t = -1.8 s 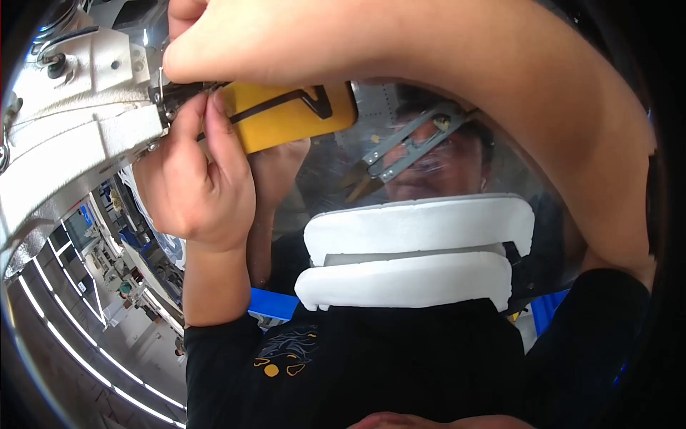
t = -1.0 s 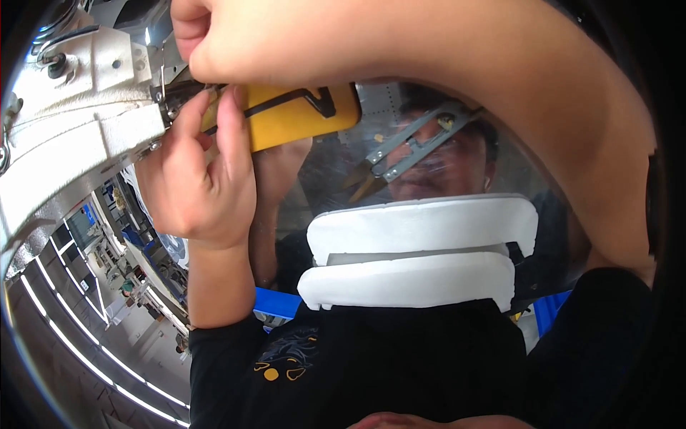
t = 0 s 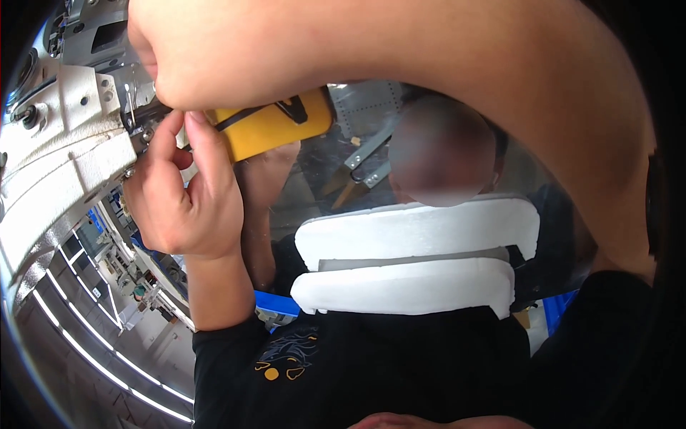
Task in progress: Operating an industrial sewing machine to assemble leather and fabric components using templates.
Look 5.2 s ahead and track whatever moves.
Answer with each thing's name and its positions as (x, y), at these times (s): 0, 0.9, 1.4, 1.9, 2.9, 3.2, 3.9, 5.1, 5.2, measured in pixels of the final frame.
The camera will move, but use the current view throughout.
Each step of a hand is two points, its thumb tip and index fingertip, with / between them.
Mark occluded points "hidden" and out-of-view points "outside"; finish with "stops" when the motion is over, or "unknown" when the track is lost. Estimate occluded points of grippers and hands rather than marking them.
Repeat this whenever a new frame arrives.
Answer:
thin sewing thread: hidden hidden hidden hidden hidden (319, 263) (230, 67) (235, 68) (229, 74)
left hand: (194, 110)/(181, 111) (192, 109)/(174, 110) (188, 108)/(177, 111) (192, 113)/(176, 113) (353, 295)/(329, 302) (315, 277)/(304, 276) (287, 156)/(255, 165) (276, 148)/(242, 151) (259, 133)/(226, 138)
right hand: (208, 84)/(206, 64) (257, 83)/(224, 69) (265, 81)/(236, 59) (261, 86)/(233, 66) (324, 266)/(321, 257) (335, 265)/(319, 256) (252, 59)/(255, 63) (248, 50)/(232, 51) (246, 56)/(233, 57)

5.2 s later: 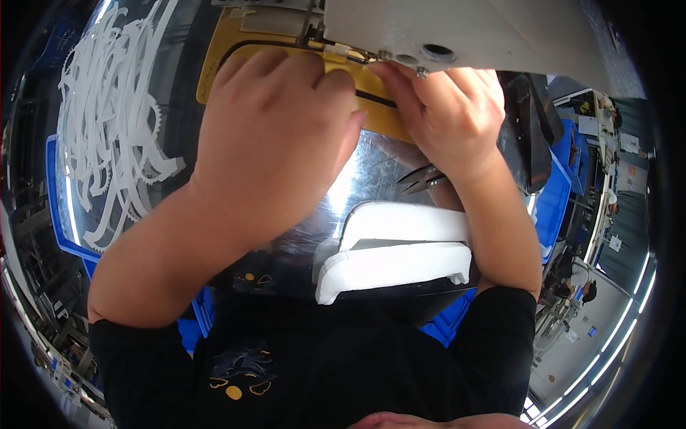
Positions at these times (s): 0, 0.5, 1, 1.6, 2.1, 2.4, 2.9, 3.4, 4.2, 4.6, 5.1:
thin sewing thread: (367, 65) (355, 65) hidden hidden hidden (364, 135) (367, 103) (376, 94) (367, 110) (372, 84) (362, 65)
left hand: (341, 119)/(327, 103) (319, 74)/(302, 66) (341, 64)/(341, 38) (346, 57)/(344, 36) (334, 178)/(328, 163) (354, 160)/(381, 127) (341, 105)/(333, 98) (335, 101)/(330, 98) (344, 125)/(357, 121) (345, 124)/(357, 120) (336, 118)/(333, 122)
right hand: (388, 69)/(403, 69) (376, 66)/(404, 77) (382, 73)/(395, 76) (384, 75)/(394, 76) (373, 129)/(366, 112) (384, 165)/(382, 156) (398, 88)/(370, 52) (412, 79)/(383, 35) (364, 93)/(362, 116) (375, 83)/(375, 98) (374, 67)/(381, 85)

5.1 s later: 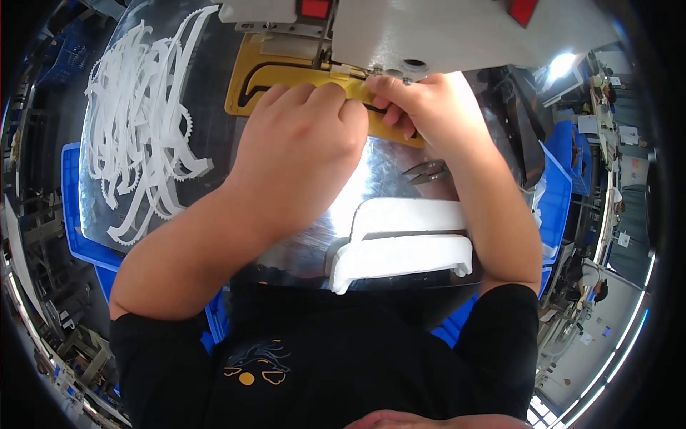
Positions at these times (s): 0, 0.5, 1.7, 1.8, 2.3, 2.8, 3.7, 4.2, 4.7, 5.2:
right hand: (372, 83)/(380, 98) (372, 86)/(376, 73) (370, 87)/(377, 81) (370, 86)/(376, 81) (369, 82)/(376, 74) (373, 83)/(378, 70) (376, 86)/(375, 72) (376, 85)/(377, 77) stops

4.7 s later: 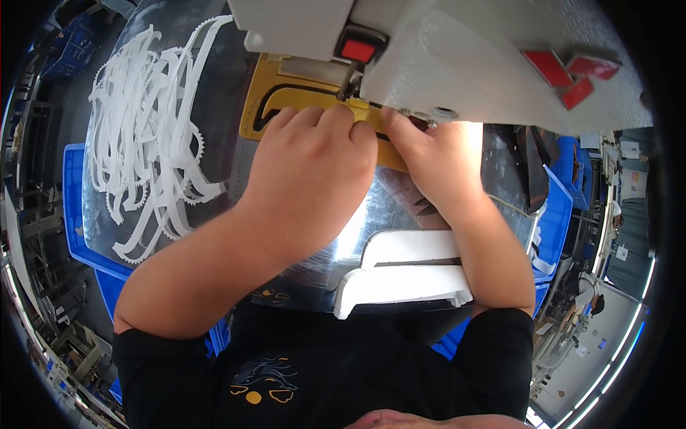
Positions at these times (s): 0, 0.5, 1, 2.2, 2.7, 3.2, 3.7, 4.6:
thin sewing thread: (379, 112) (384, 112) (391, 113) (388, 112) (389, 112) (387, 112) (392, 113) (442, 236)
left hand: (347, 151)/(347, 150) (348, 156)/(349, 150) (350, 163)/(348, 156) (348, 164)/(348, 155) (349, 162)/(347, 153) (349, 161)/(347, 149) (350, 161)/(345, 151) (401, 252)/(412, 247)
right hand: (387, 114)/(391, 102) (386, 110)/(395, 105) (396, 111)/(400, 111) (394, 108)/(397, 112) (392, 111)/(400, 109) (388, 109)/(398, 104) (392, 108)/(402, 108) (461, 209)/(467, 211)

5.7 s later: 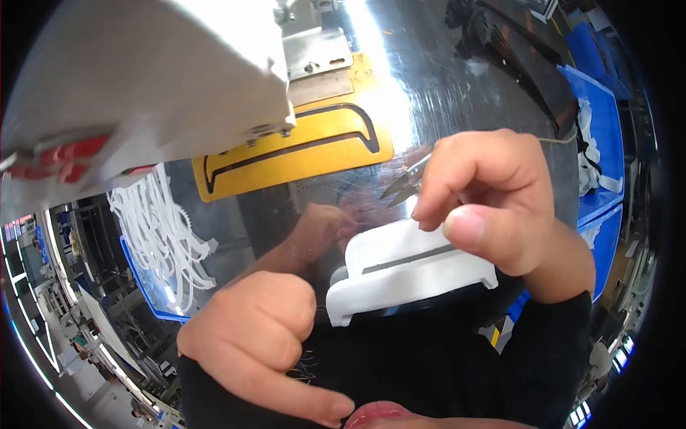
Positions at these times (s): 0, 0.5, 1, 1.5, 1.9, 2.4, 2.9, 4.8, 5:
thin sewing thread: (397, 311) (378, 292) (342, 225) (360, 232) (319, 141) (299, 120) (302, 120) (297, 126) (299, 126)
left hand: (329, 416)/(325, 409) (324, 418)/(328, 391) (312, 237)/(311, 221) (344, 246)/(351, 237) (340, 217)/(324, 187) (338, 212)/(312, 195) (337, 211)/(312, 187) unknown
right hand: (433, 228)/(419, 219) (426, 209)/(409, 203) (368, 231)/(366, 237) (361, 220)/(362, 228) (330, 136)/(354, 149) (307, 116)/(311, 105) (311, 118)/(312, 97) (310, 119)/(307, 100) (309, 117)/(305, 97)

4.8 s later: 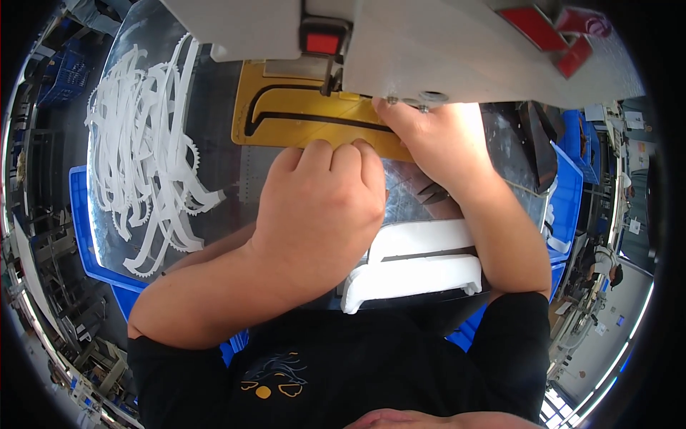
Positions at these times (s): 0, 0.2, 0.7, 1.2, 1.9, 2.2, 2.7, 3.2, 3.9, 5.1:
thin sewing thread: (362, 106) (366, 107) (368, 107) (383, 106) (363, 184) (357, 207) (348, 186) (349, 184) (383, 100) (377, 101)
right hand: (380, 106)/(381, 88) (381, 103)/(383, 85) (380, 95)/(388, 91) (384, 105)/(395, 93) (367, 188)/(371, 181) (367, 227)/(374, 209) (365, 190)/(355, 184) (357, 190)/(356, 189) (386, 104)/(397, 111) (381, 97)/(395, 106)

